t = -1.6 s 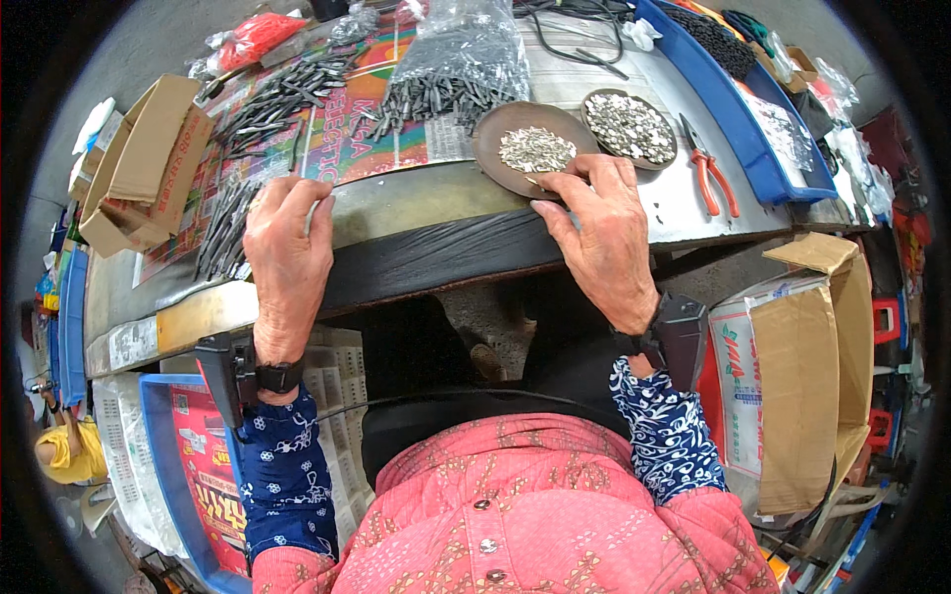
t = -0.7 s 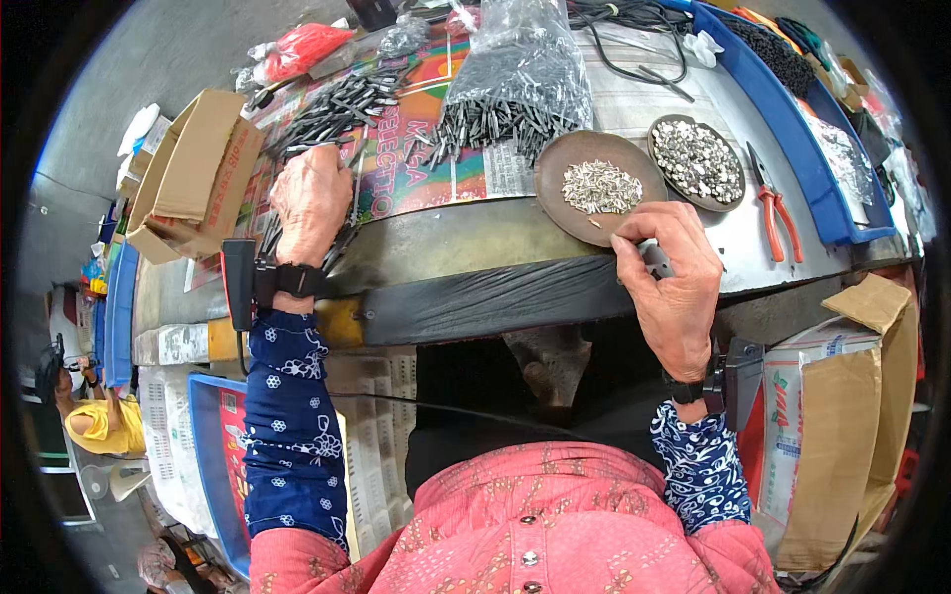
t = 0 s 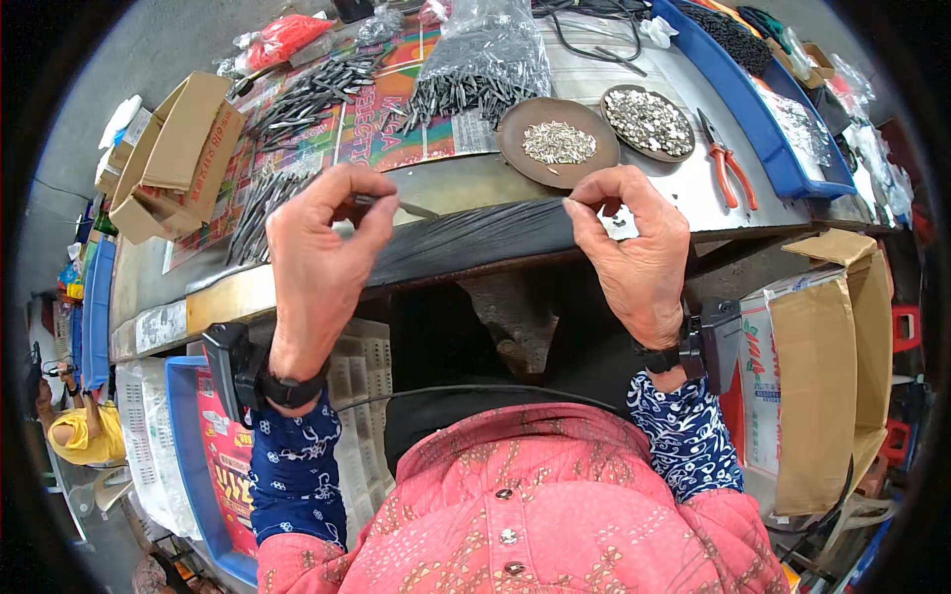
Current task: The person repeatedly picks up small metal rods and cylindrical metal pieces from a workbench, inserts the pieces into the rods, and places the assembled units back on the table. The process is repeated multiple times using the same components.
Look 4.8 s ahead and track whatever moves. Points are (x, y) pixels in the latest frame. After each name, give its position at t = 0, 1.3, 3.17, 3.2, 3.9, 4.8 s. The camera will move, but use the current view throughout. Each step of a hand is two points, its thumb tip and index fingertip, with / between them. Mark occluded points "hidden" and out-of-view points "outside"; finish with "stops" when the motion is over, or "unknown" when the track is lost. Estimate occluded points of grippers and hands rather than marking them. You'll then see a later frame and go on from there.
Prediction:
long black rod: (395, 205) (489, 275) (506, 269) (507, 266) hidden (488, 251)
small silver pin: (566, 199) (492, 260) (506, 261) (507, 259) hidden (494, 248)
left hand: (387, 201)/(384, 193) (500, 285)/(492, 282) (509, 278)/(505, 268) (509, 275)/(507, 266) (486, 247)/(480, 258) (486, 260)/(481, 261)
right hand: (574, 204)/(587, 196) (519, 256)/(506, 242) (518, 260)/(514, 249) (518, 259)/(516, 248) (556, 143)/(556, 135) (478, 108)/(498, 98)

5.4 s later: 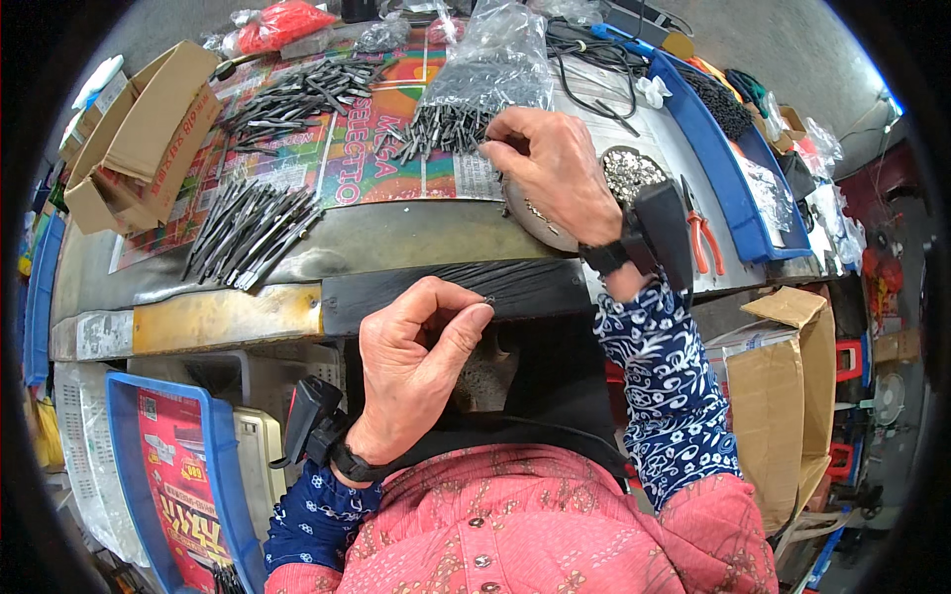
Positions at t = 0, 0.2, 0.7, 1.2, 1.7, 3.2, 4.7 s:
long black rod: (484, 303) (493, 311) (513, 330) (512, 330) (510, 330) (502, 254) (516, 262)
small silver pin: (489, 300) (497, 308) (515, 326) hidden hidden hidden hidden
short black hinge piece: (480, 146) (504, 206) (536, 313) (530, 321) (521, 322) (513, 234) (527, 248)
left hand: (487, 311)/(479, 316) (492, 322)/(479, 337) (507, 336)/(506, 339) unknown
right hand: (491, 145)/(497, 139) (513, 204)/(509, 191) (557, 286)/(545, 274) (550, 292)/(541, 286) (539, 297)/(537, 292) (694, 227)/(714, 219) (681, 243)/(690, 235)

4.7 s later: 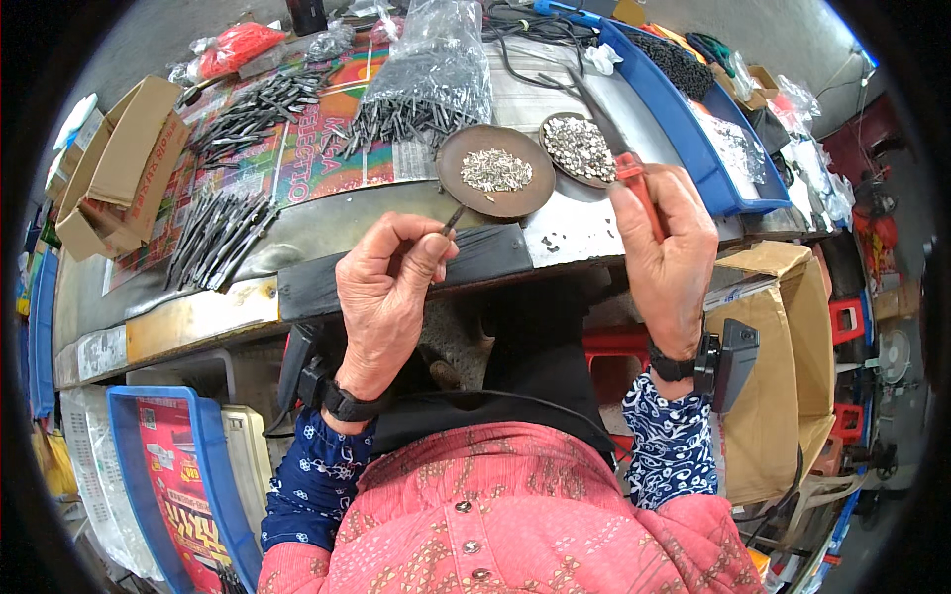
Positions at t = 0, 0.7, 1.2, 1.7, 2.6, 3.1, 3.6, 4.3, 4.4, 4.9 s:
red-handled pliers: (630, 171) (649, 182) stops
long black rod: (446, 232) (440, 229) (453, 235) (470, 242) (474, 262) (469, 274) (457, 265) (448, 267) (457, 268) (441, 279)
left hand: (443, 237)/(443, 233) (438, 236)/(439, 229) (446, 247)/(447, 237) (450, 268)/(452, 246) (456, 295)/(461, 276) (448, 303)/(453, 284) (441, 295)/(445, 278) (432, 302)/(437, 286) (437, 305)/(441, 288) (425, 312)/(429, 296)
right hand: (613, 190)/(626, 182) (639, 187)/(661, 193) (586, 194)/(596, 175) (586, 190)/(591, 177) (473, 292)/(479, 273) (465, 294)/(503, 249) (460, 290)/(469, 271) (444, 290)/(468, 237) (434, 286)/(470, 219) (428, 297)/(470, 218)

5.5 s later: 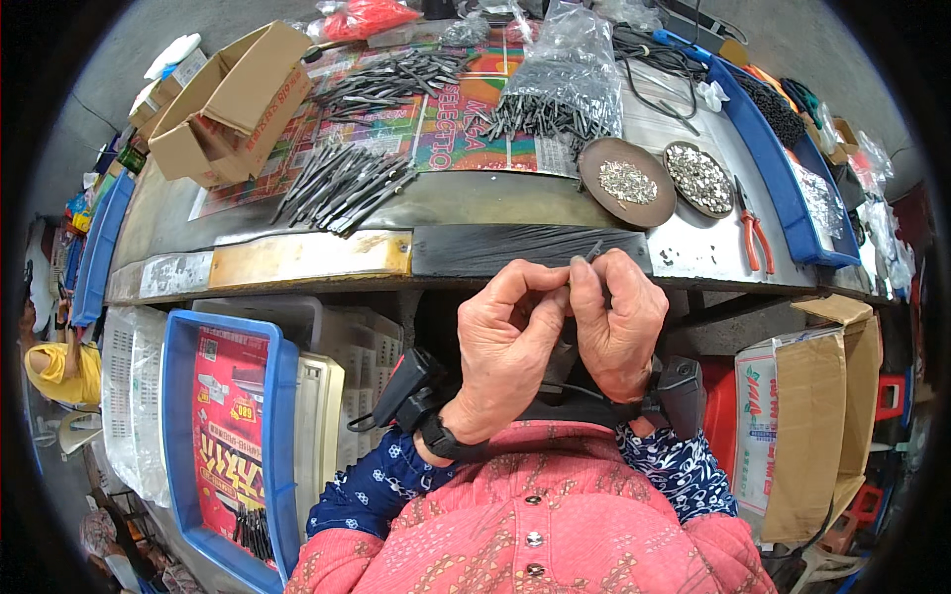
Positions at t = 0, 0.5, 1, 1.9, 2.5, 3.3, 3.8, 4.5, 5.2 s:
long black rod: (591, 254) (575, 252) (560, 249) (497, 257) (559, 221) (333, 191) hidden hidden hidden
left hand: (564, 293)/(570, 281) (552, 291)/(556, 279) (544, 285)/(544, 274) (464, 273)/(471, 261) (530, 243)/(539, 239) (323, 186)/(322, 180) (320, 170)/(319, 165) (343, 167)/(340, 161) (333, 124)/(329, 122)
right hand: (565, 265)/(583, 279) (558, 268)/(577, 279) (545, 268)/(566, 273) (579, 245)/(598, 256) (578, 240)/(594, 252) (590, 250)/(608, 254) (639, 222)/(649, 222) (629, 228)/(634, 213) (642, 232)/(643, 220)

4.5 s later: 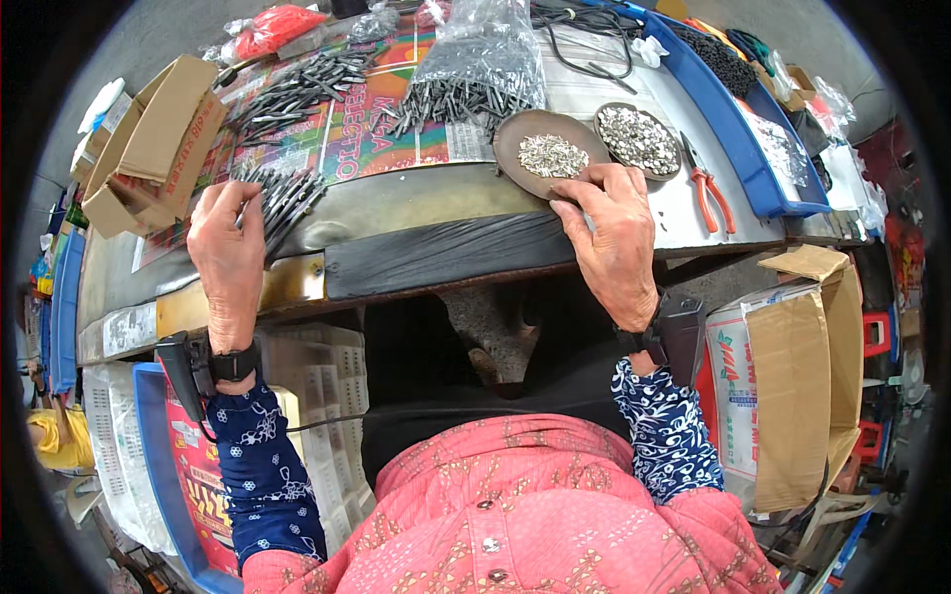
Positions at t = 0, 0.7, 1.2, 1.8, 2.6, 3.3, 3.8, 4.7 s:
long black rod: hidden hidden (273, 134) (270, 117) (495, 276) (490, 278) (491, 273) (502, 274)
small silver pin: hidden (564, 198) (561, 197) (571, 203) (503, 269) (497, 273) (499, 268) (504, 267)
left hand: (253, 196)/(249, 191) (243, 151)/(240, 149) (263, 140)/(268, 138) (260, 111)/(260, 105) (484, 290)/(489, 268) (486, 297)/(485, 274) (489, 295)/(488, 273) (501, 286)/(499, 272)
right hand: (562, 207)/(565, 189) (577, 208)/(576, 196) (578, 210)/(578, 198) (583, 211)/(590, 205) (515, 276)/(521, 264) (507, 278)/(515, 265) (507, 274)/(515, 263) (511, 273)/(506, 256)

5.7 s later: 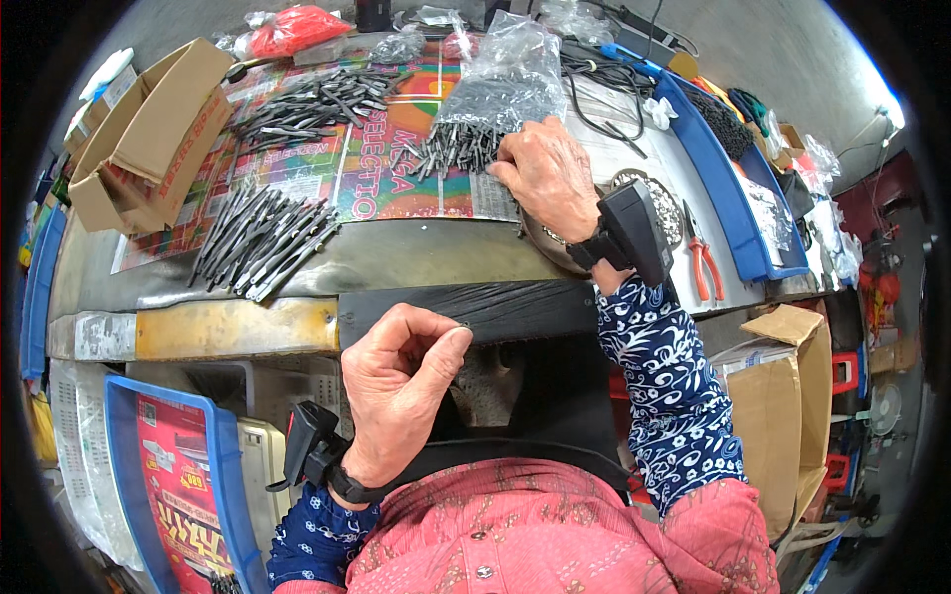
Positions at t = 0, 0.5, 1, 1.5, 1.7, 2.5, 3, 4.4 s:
long black rod: (464, 327) (480, 340) (498, 354) (523, 363) (522, 362) (518, 363) (516, 364) (513, 280)
short black hinge piece: hidden (492, 197) (506, 353) (535, 359) (540, 354) (532, 353) (528, 353) (521, 261)
left hand: (464, 333)/(457, 337) (463, 334)/(451, 346) (490, 349)/(484, 358) (516, 369)/(514, 367) (514, 373)/(512, 371) unknown
right hand: (499, 165)/(509, 161) (507, 207)/(509, 193) (521, 359)/(522, 346) (549, 344)/(542, 331) (562, 332)/(553, 321) (548, 333)/(541, 325) (545, 333)/(538, 328) (680, 256)/(712, 239)

